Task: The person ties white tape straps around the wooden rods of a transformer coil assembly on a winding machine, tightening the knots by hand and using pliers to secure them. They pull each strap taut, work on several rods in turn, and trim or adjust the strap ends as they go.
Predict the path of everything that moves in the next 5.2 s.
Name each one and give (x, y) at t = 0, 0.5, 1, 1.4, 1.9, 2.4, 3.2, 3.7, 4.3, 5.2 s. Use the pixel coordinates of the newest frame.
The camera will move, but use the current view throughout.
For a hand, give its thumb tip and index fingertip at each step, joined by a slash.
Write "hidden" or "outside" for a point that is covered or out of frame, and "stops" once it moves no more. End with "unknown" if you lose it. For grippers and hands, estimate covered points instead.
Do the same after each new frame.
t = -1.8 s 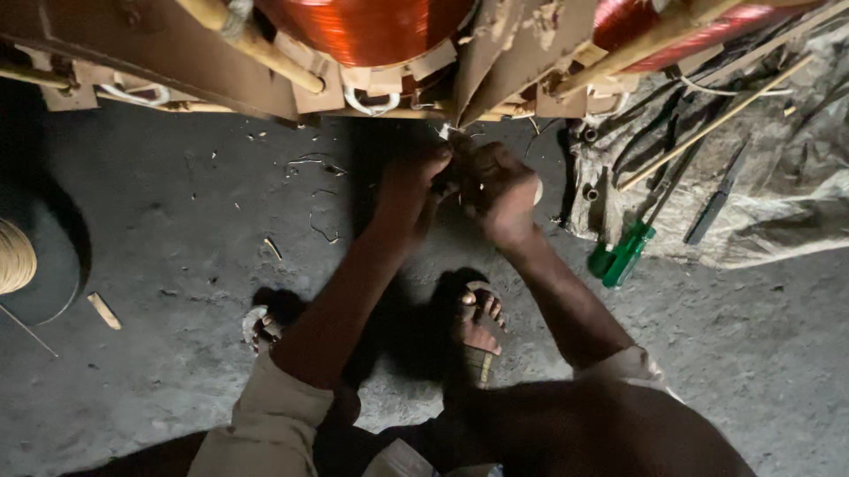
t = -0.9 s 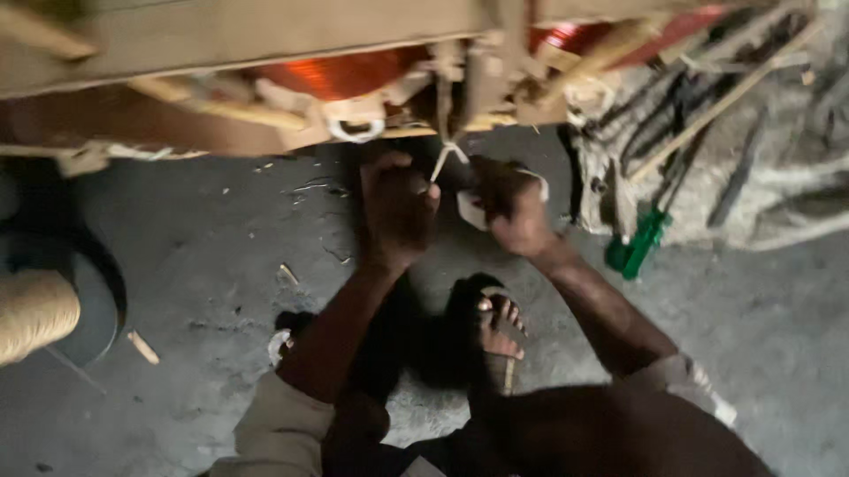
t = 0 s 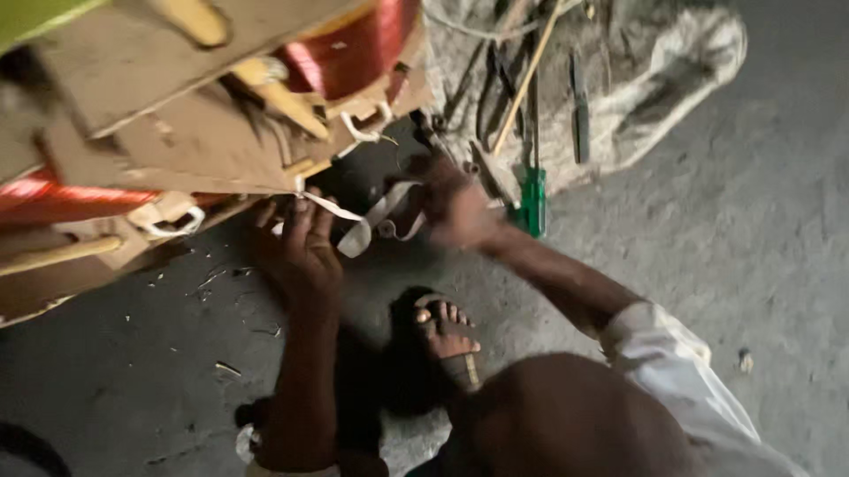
white cotton tape strap with rolled end: (365, 225) (383, 203) (391, 196) (374, 215) (378, 217) (385, 213) (370, 218) (376, 213) (369, 168) (357, 141)
black-handled cutting pliers: (496, 86) (488, 128) (479, 175) (394, 190) (371, 185) (374, 179) (477, 116) stops
left hand: (308, 211)/(298, 206) (319, 189)/(321, 193) (325, 187)/(317, 186) (336, 201)/(328, 190) (334, 197)/(348, 207) (337, 192)/(341, 201) (359, 214)/(354, 203) (322, 236)/(295, 224) (371, 179)/(302, 143) (307, 159)/(301, 160)
right hand: (431, 196)/(414, 175) (500, 80)/(516, 69) (469, 176)/(475, 161) (405, 209)/(409, 200) (384, 200)/(376, 195) (378, 197)/(367, 180) (387, 221)/(377, 185) (368, 157)/(356, 142) (353, 152)/(326, 140) (357, 155)/(346, 139)

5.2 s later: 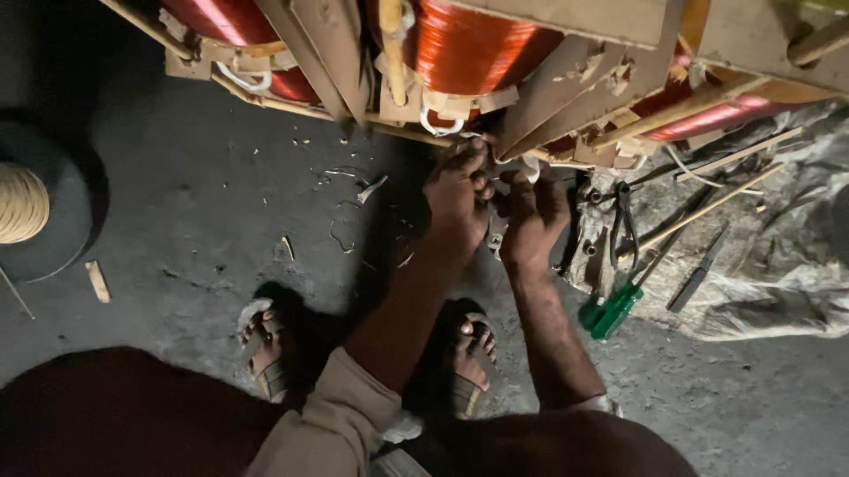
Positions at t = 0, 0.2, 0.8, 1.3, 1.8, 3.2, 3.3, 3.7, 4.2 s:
white cotton tape strap with rolled end: (528, 168) (527, 170) (527, 174) (516, 181) (518, 180) (501, 178) (499, 177) (494, 174) (491, 169)
left hand: (478, 152)/(471, 149) (484, 149)/(481, 151) (491, 132)/(491, 144) (483, 141)/(481, 134) (497, 155)/(495, 156) (502, 210)/(500, 180) (500, 209)/(499, 183) (503, 207)/(500, 191) (487, 199)/(485, 200)
right hand: (525, 178)/(525, 161) (519, 179)/(518, 162) (515, 202)/(543, 169) (504, 219)/(534, 192) (508, 222)/(524, 192) (476, 206)/(503, 166) (474, 206)/(514, 165) (462, 207)/(473, 181) (466, 266)/(470, 242)

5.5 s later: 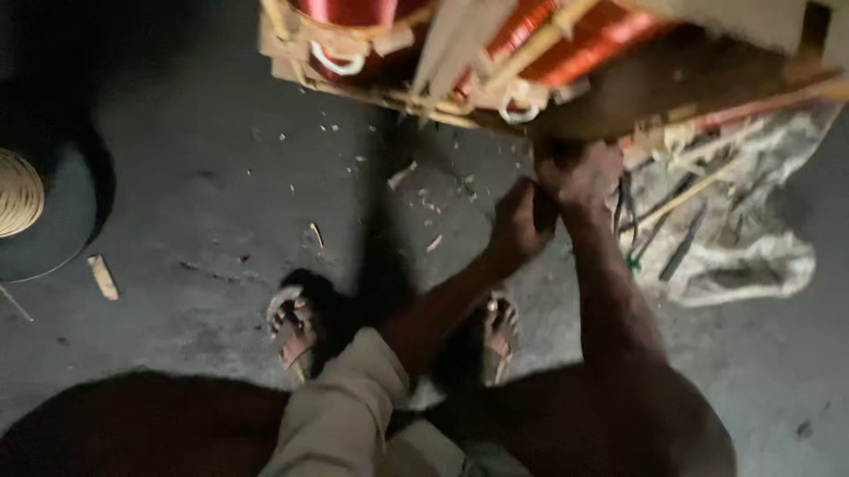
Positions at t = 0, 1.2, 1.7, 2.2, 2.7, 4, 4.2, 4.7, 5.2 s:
white cotton tape strap with rolled end: hidden (514, 170) (508, 164) (512, 160) (491, 215) (522, 188) (528, 183) (508, 224) (525, 161)
left hand: (554, 204)/(541, 198) (515, 176)/(513, 172) (495, 183)/(482, 155) (485, 170)/(483, 154) (495, 173)/(493, 159) (506, 168)/(506, 163) (510, 170)/(514, 163) (497, 194)/(499, 191) (490, 161)/(486, 160)
right hand: (539, 136)/(552, 134) (526, 172)/(522, 160) (530, 172)/(542, 165) (566, 165)/(566, 166) (532, 189)/(540, 184) (542, 193)/(541, 178) (538, 174)/(542, 173) (529, 189)/(529, 168) (565, 170)/(562, 156)

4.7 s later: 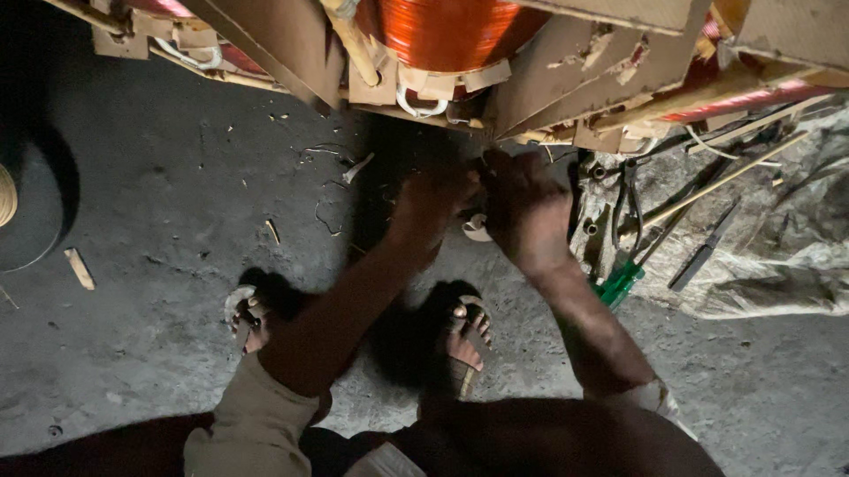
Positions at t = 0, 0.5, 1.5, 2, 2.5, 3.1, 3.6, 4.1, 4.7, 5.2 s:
white cotton tape strap with rolled end: (475, 223) (489, 150) (487, 169) (477, 202) (482, 218) (477, 205) (484, 214) (479, 204) (553, 218) (535, 222)
black-handled cutting pliers: (627, 196) (627, 196) (627, 196) (628, 190) (587, 240) (524, 178) (519, 170) (515, 174) (670, 220) (670, 220)
left hand: (472, 186)/(475, 182) (455, 149)/(452, 148) (489, 166)/(481, 153) (479, 144)/(469, 150) (493, 149)/(487, 148) (486, 157)/(488, 162) (486, 163)/(489, 153) (475, 158)/(472, 155) (537, 232)/(546, 216) (478, 191)/(475, 170)
right hand: (491, 185)/(488, 160) (529, 163)/(522, 148) (495, 206)/(487, 197) (607, 199)/(626, 191) (587, 223)/(585, 222) (519, 202)/(514, 184) (525, 207)/(533, 193) (515, 189)/(531, 188) (546, 251)/(578, 183) (591, 172)/(587, 166)

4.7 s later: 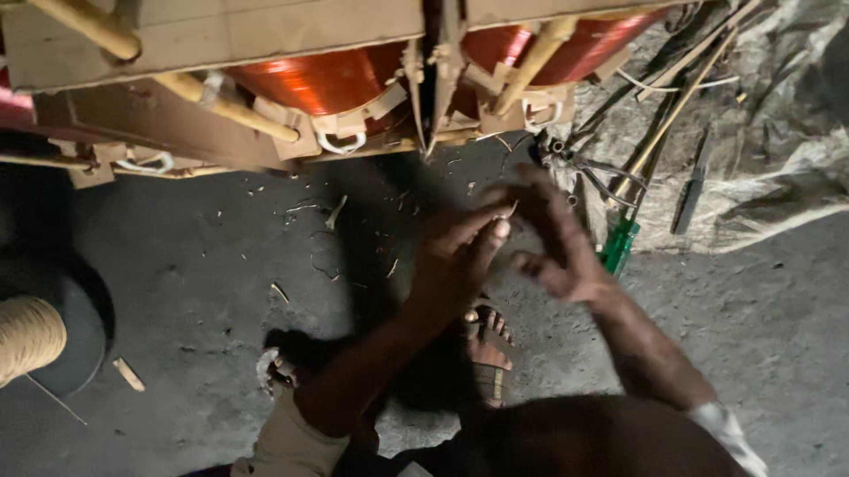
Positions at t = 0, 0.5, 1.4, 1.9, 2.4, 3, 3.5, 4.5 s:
white cotton tape strap with rolled end: (508, 212) (505, 218) (507, 142) (535, 81) (486, 109) (490, 138) (513, 140) (471, 207)
left hand: (496, 229)/(502, 212) (439, 208)/(430, 190) (465, 185)/(467, 173) (484, 140)/(469, 88) (470, 143)/(470, 118) (461, 194)/(462, 200) (528, 192)/(525, 190) (574, 200)/(542, 136)
right hand: (519, 243)/(530, 172) (540, 158)/(535, 153) (512, 183)/(555, 126) (534, 112)/(534, 99) (516, 148)/(524, 96) (513, 185)/(491, 190) (514, 211)/(508, 197) (544, 89)/(535, 100)

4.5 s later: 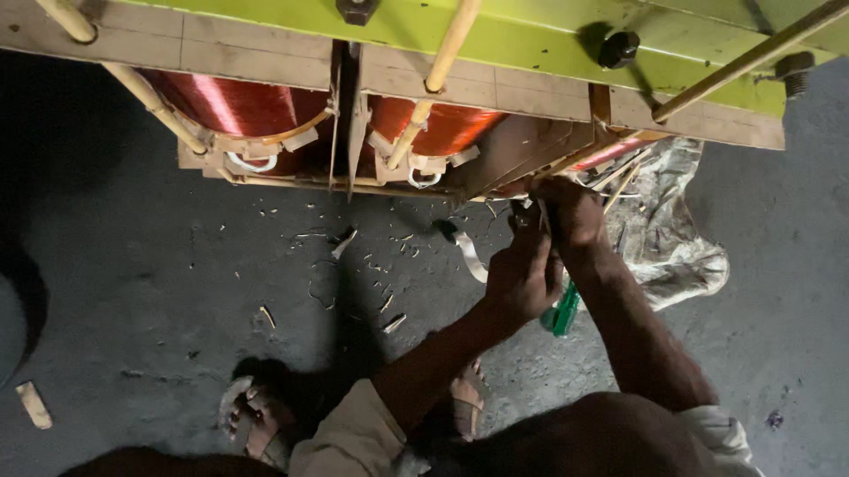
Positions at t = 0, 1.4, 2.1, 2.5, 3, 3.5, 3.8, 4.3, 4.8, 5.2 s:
white cotton tape strap with rolled end: (475, 258) (508, 203) (500, 206) (512, 209) (503, 214) (500, 222) (503, 220) (516, 206) stops
left hand: (557, 262)/(544, 211) (513, 223)/(505, 239) (499, 232)/(495, 221) (511, 240)/(505, 211) (481, 234)/(480, 222) (489, 225)/(478, 243) (488, 228)/(489, 240) (510, 225)/(517, 221) (500, 223)/(508, 219) (489, 229)/(497, 223)
right hand: (540, 181)/(531, 188) (515, 251)/(509, 243) (519, 219)/(527, 206) (517, 236)/(518, 226) (563, 205)/(567, 207) (552, 234)/(541, 217) (554, 234)/(543, 225) (514, 242)/(526, 235) (536, 241)/(546, 225) (521, 223)/(528, 211)

